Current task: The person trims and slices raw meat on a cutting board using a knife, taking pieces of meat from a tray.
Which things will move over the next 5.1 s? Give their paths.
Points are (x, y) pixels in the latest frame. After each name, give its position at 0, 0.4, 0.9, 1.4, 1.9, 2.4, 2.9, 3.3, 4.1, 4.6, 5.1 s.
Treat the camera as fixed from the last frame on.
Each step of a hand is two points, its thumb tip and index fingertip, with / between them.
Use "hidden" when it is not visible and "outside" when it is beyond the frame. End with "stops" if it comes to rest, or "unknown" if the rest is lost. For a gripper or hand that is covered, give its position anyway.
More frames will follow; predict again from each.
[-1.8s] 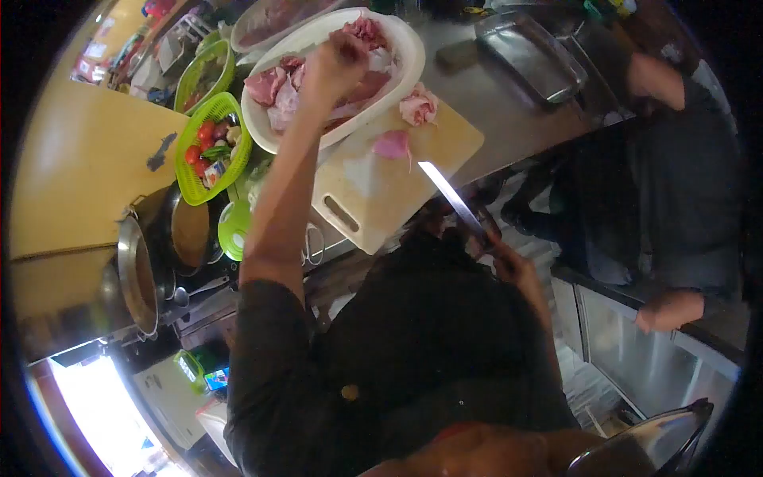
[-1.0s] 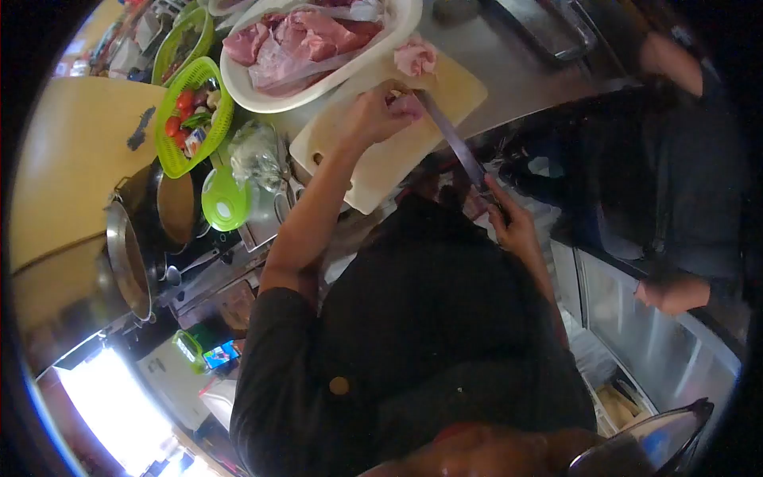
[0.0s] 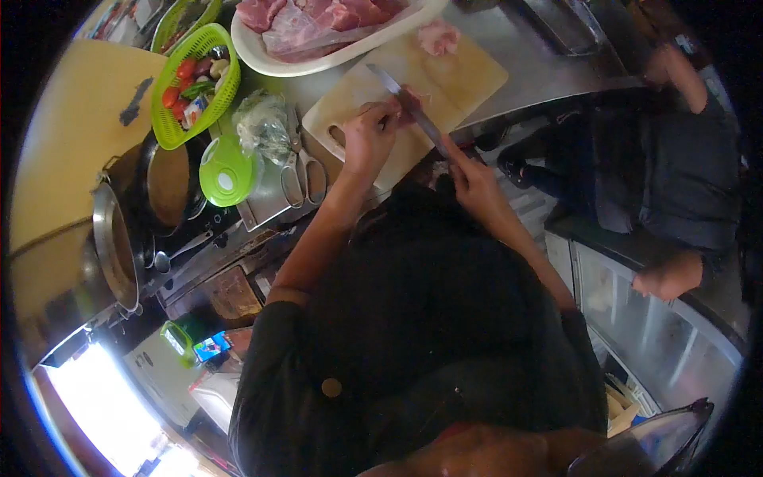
long kitchen knife: (421, 117) (433, 137) (425, 139) (450, 166) (443, 156) (410, 141) (419, 133) (426, 131) (449, 138) (454, 145) (431, 147)
small pink chunk of raw meat: (403, 107) (404, 105) (410, 107) (412, 110) (410, 108) (403, 106) (411, 103) (421, 97) (427, 93) stops
thin slice of raw meat: hidden hidden hidden hidden hidden hidden hidden (393, 100) (398, 118) (397, 112) (392, 119)
left hand: (394, 116)/(395, 109) (393, 117)/(393, 108) (394, 119)/(396, 112) (397, 119)/(390, 113) (388, 117)/(378, 107) (389, 115)/(383, 102) (400, 113)/(390, 105) (400, 106)/(390, 82) (395, 116)/(396, 109) (389, 122)/(397, 117) (393, 123)/(393, 119)
right hand: (455, 172)/(446, 135) (467, 191)/(459, 156) (460, 188)/(449, 155) (501, 228)/(487, 197) (477, 208)/(472, 178) (438, 174)/(426, 144) (448, 176)/(440, 146) (456, 172)/(449, 141) (484, 191)/(477, 158) (486, 199)/(482, 169) (466, 206)/(461, 173)

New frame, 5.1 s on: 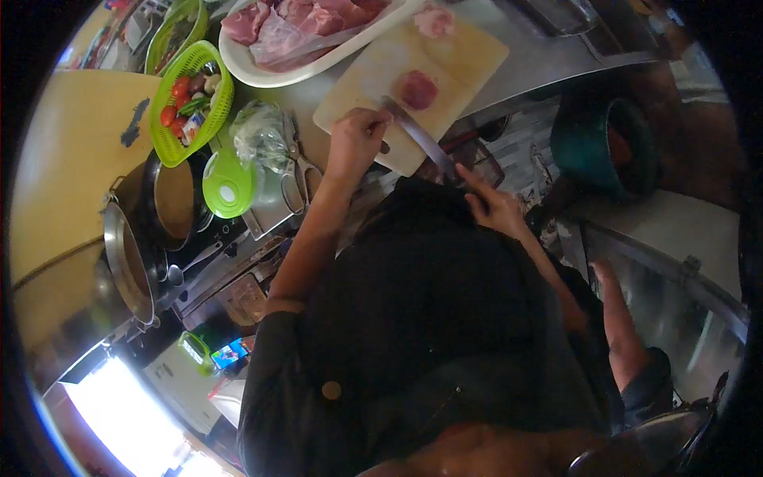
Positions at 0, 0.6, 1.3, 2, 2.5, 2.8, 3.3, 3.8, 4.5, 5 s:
long kitchen knife: (427, 143) (403, 128) (474, 137) (509, 120) (457, 120) (439, 105) (456, 127) (456, 132) (442, 126) (462, 150)
thin slice of raw meat: (384, 118) (381, 122) (384, 110) outside hidden hidden hidden hidden hidden hidden
left hand: (386, 122)/(386, 118) (386, 121)/(382, 119) (386, 115)/(385, 100) outside (414, 93)/(410, 89) (414, 104)/(413, 97) (413, 103)/(412, 96) (410, 103)/(409, 97) (407, 102)/(406, 97) (414, 100)/(396, 80)
right hand: (467, 199)/(459, 166) (443, 173)/(431, 144) (520, 203)/(512, 169) (532, 186)/(534, 153) (491, 175)/(486, 139) (474, 162)/(467, 125) (490, 177)/(482, 142) (486, 177)/(481, 143) (482, 179)/(472, 143) (515, 217)/(498, 179)

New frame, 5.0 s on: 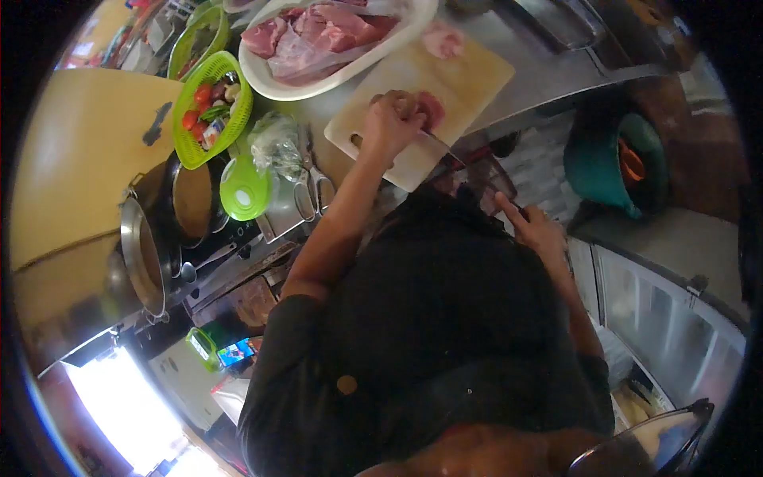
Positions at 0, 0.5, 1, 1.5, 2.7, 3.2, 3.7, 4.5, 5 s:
long kitchen knife: (465, 165) (448, 149) (439, 144) (463, 145) (445, 151) (478, 145) (455, 150) (497, 126) (496, 119)
small pink chunk of raw meat: (427, 111) (426, 108) (424, 109) (429, 98) (442, 91) (442, 91) (442, 91) (442, 87) (443, 85)
thin slice of raw meat: hidden hidden (390, 116) (399, 123) (396, 129) (390, 119) (389, 123) (402, 115) outside
left hand: (420, 116)/(404, 97) (408, 120)/(391, 97) (404, 115)/(387, 92) (402, 119)/(402, 103) (402, 128)/(400, 123) (392, 117)/(388, 106) (389, 118)/(385, 112) (401, 124)/(405, 117) (414, 5)/outside
right hand: (516, 231)/(499, 194) (480, 195)/(473, 166) (469, 184)/(461, 161) (495, 191)/(486, 160) (491, 202)/(476, 169) (522, 211)/(515, 174) (506, 199)/(494, 166) (539, 189)/(532, 156) (533, 183)/(530, 150)

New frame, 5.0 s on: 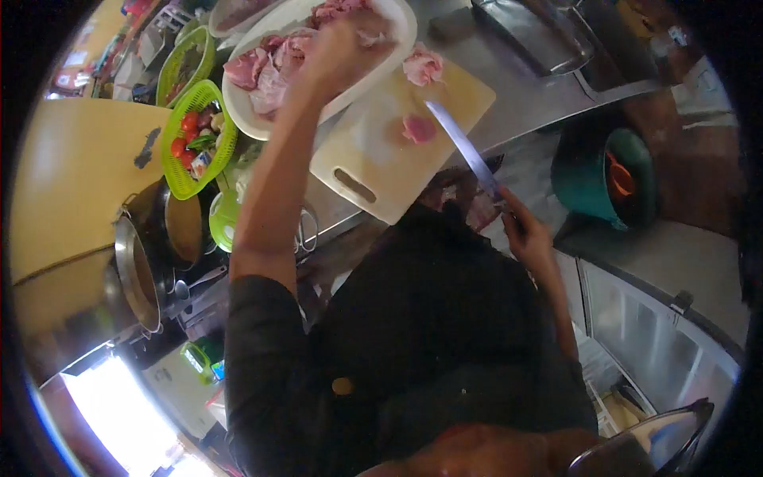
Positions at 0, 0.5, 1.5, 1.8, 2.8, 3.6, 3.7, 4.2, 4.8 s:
long kitchen knife: (472, 157) (445, 171) (437, 178) (409, 153) (462, 198) (409, 170) (417, 187) (439, 173) (465, 163)
small pink chunk of raw meat: (417, 128) (402, 143) (400, 143) (396, 138) (405, 148) (401, 142) (401, 143) (406, 137) (407, 136)
thin slice of raw meat: hidden hidden hidden hidden hidden hidden (361, 141) (371, 153) (346, 11)
left hand: (389, 43)/(387, 28) (397, 156)/(393, 144) (391, 153)/(391, 148) (391, 154)/(391, 149) (397, 155)/(386, 137) (385, 151)/(377, 138) (375, 142)/(366, 131) (368, 149)/(366, 133) (348, 24)/(345, 21)
right hand: (507, 221)/(504, 189) (475, 221)/(471, 191) (472, 232)/(459, 200) (444, 197)/(433, 165) (504, 260)/(496, 232) (439, 210)/(430, 183) (451, 229)/(441, 200) (470, 228)/(465, 198) (489, 228)/(491, 195)

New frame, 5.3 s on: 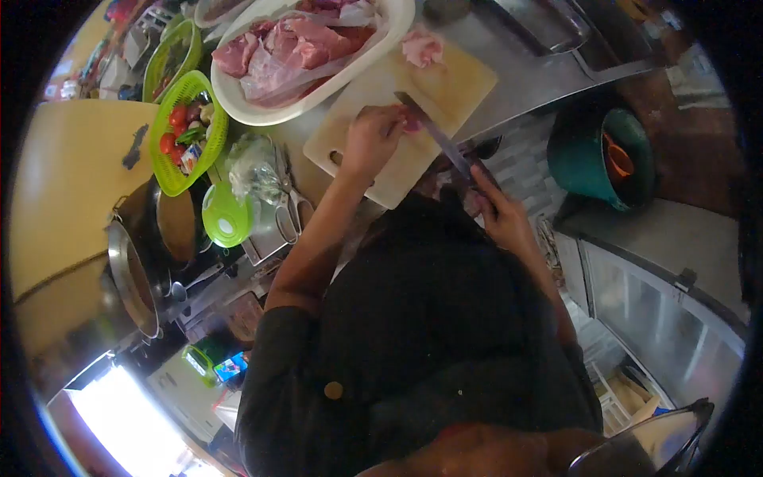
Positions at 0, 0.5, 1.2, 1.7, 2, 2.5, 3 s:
long kitchen knife: (446, 143) (435, 131) (430, 135) (434, 153) (449, 171) (445, 164) (415, 139)
left hand: (401, 125)/(402, 120) (411, 121)/(412, 119) (402, 125)/(405, 119) (398, 128)/(399, 122) (401, 127)/(398, 118) (392, 119)/(381, 107) (393, 118)/(378, 95)
right hand: (480, 199)/(476, 167) (466, 188)/(460, 153) (455, 178)/(447, 146) (466, 202)/(457, 168) (491, 234)/(478, 203) (475, 217)/(473, 186) (439, 174)/(430, 146)

